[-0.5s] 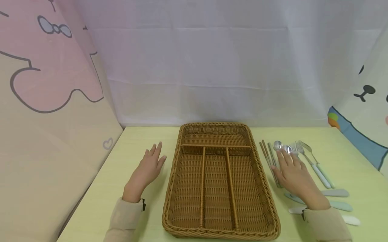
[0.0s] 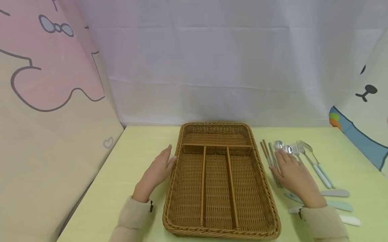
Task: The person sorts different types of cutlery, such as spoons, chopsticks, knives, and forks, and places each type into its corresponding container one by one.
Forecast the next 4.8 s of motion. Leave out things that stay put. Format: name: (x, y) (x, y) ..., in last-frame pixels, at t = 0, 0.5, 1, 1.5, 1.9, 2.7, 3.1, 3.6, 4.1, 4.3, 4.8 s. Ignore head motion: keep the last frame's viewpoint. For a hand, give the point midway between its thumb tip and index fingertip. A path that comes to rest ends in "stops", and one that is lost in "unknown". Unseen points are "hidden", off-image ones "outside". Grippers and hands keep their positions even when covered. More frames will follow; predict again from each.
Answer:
metal chopstick with red-brown handle: (269, 163) (269, 163) (269, 163) (269, 163) (267, 164) (268, 165) (268, 162) (270, 157) (266, 155) (261, 157) (253, 166)
right hand: (273, 159) (270, 161) (269, 161) (268, 161) (265, 161) (265, 159) (266, 161) (268, 159) (265, 155) (261, 155) (250, 166)

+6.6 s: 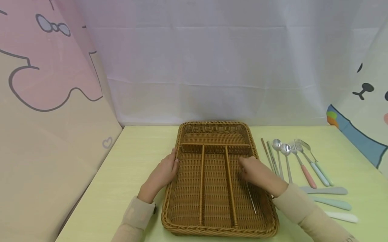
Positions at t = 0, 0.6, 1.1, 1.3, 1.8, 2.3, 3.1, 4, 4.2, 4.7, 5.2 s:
metal chopstick with red-brown handle: (270, 160) (270, 160) (270, 160) (270, 160) (270, 160) (269, 160) (268, 162) (266, 156) (265, 154) (258, 158) (254, 165)
right hand: (243, 171) (255, 154) (268, 154) (270, 159) (271, 159) (270, 160) (268, 162) (267, 162) (267, 162) (260, 163) (255, 168)

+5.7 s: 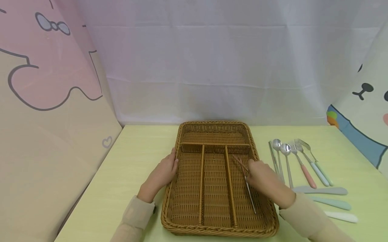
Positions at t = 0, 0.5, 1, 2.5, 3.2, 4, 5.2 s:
metal chopstick with red-brown handle: (250, 174) (247, 180) (245, 186) stops
right hand: (250, 175) (241, 171) (243, 183) (253, 161) (274, 164) (277, 168) (274, 171)

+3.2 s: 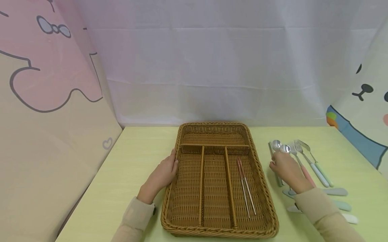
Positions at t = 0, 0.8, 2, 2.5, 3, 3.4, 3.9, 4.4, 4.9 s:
metal chopstick with pale green handle: (275, 164) (274, 164) (270, 164) (272, 164) (270, 161) (268, 160) (257, 163) (250, 177) (248, 183)
right hand: (273, 165) (276, 169) (274, 172) (274, 170) (274, 171) (273, 171) (264, 175) (256, 185) (251, 187)

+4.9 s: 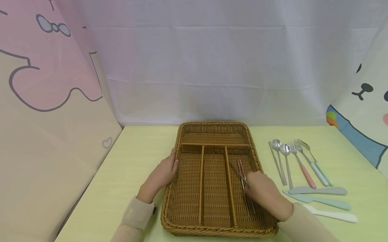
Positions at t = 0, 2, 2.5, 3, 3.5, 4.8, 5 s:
metal chopstick with pale green handle: (247, 182) (241, 192) stops

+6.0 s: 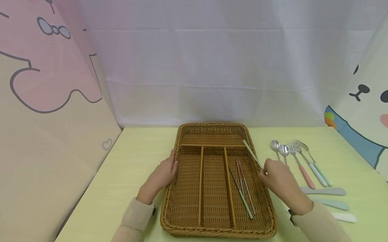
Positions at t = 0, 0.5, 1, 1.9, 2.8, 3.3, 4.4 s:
metal chopstick with pale green handle: (258, 162) (252, 171) (250, 178) (245, 185) stops
right hand: (266, 175) (258, 180) (255, 183) (249, 188) (246, 182) (258, 167) (290, 175)

